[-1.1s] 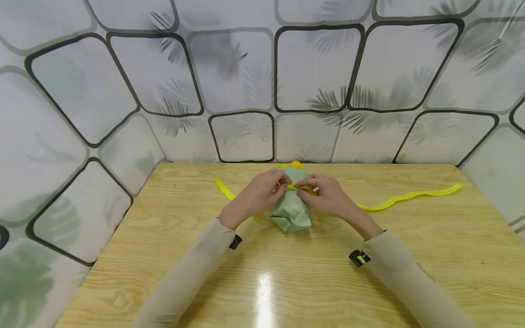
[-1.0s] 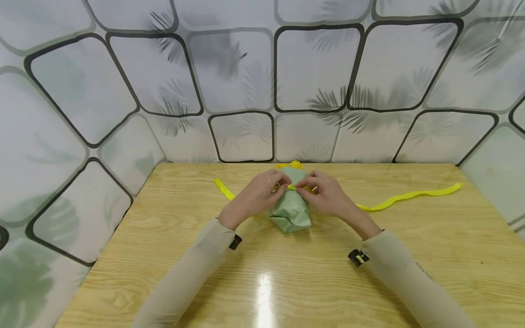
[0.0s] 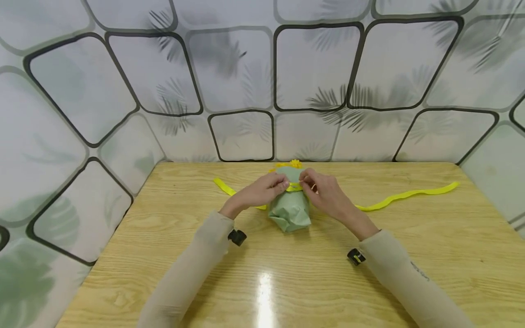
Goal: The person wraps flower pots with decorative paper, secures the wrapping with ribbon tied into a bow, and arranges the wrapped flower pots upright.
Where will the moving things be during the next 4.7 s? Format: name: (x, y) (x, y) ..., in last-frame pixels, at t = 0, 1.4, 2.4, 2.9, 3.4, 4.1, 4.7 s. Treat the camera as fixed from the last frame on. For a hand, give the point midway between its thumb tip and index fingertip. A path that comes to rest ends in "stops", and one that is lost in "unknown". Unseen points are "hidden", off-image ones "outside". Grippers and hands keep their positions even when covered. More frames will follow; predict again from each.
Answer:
yellow ribbon: (294, 187) (295, 193) (298, 192) (303, 189) stops
left hand: (287, 189) (272, 195) (276, 192) (280, 191) stops
right hand: (300, 184) (310, 197) (309, 196) (321, 187) (312, 201) (332, 193) (341, 181)

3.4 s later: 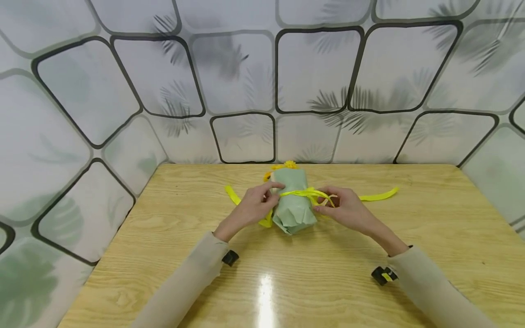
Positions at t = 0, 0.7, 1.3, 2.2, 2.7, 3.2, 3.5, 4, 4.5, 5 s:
right hand: (313, 202) (333, 194) (341, 182) (346, 180) (316, 206) (329, 212) (341, 215) (364, 219) (343, 208) (320, 208)

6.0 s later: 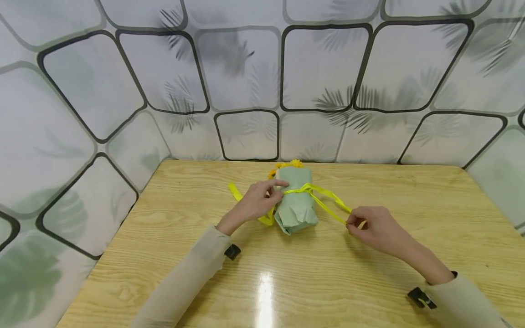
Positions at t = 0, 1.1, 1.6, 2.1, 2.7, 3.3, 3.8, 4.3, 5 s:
left hand: (286, 189) (286, 189) (286, 189) (283, 192) (279, 197) (276, 197) (271, 204) (269, 208) (275, 190)
right hand: (347, 227) (379, 231) (411, 208) (385, 192) (319, 199) (328, 202) (324, 208) (342, 197) (383, 179)

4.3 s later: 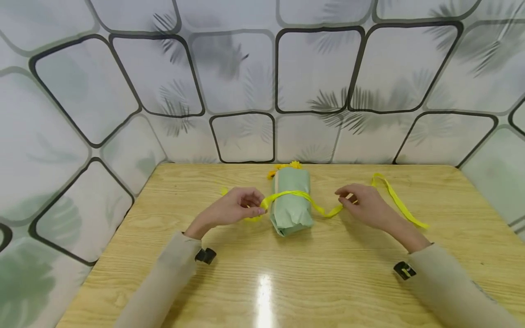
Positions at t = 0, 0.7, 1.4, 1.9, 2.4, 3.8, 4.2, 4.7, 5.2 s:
left hand: (265, 210) (271, 192) (268, 185) (267, 186) (265, 182) (260, 184) (267, 185) stops
right hand: (338, 197) (379, 179) (364, 184) (338, 201) (348, 201) (357, 197) (337, 181) (347, 190) unknown

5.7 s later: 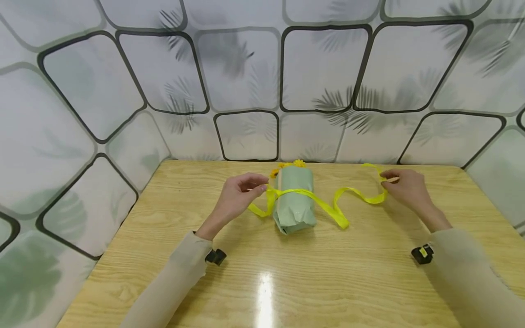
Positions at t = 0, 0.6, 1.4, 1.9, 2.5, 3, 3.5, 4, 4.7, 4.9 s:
yellow ribbon: (308, 193) (305, 193) (280, 189) (278, 190) (276, 188) (275, 195) stops
left hand: (268, 185) (272, 188) (273, 186) (271, 179) (264, 177) (246, 220) (272, 189) (258, 207) (266, 190) (273, 183)
right hand: (380, 179) (322, 159) (281, 184) (282, 186) (283, 185) (292, 181) stops

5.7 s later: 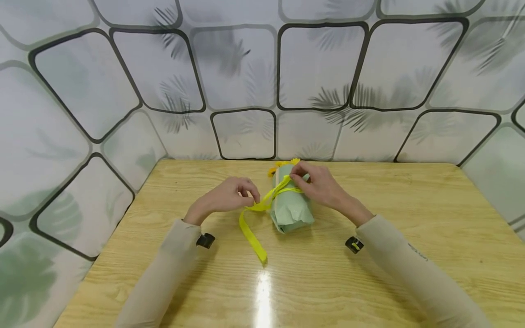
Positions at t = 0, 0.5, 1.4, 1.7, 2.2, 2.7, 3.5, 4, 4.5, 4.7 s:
left hand: (258, 201) (271, 193) (265, 194) (269, 196) (278, 194) (278, 184) (277, 187) (278, 185) (273, 182) (271, 183)

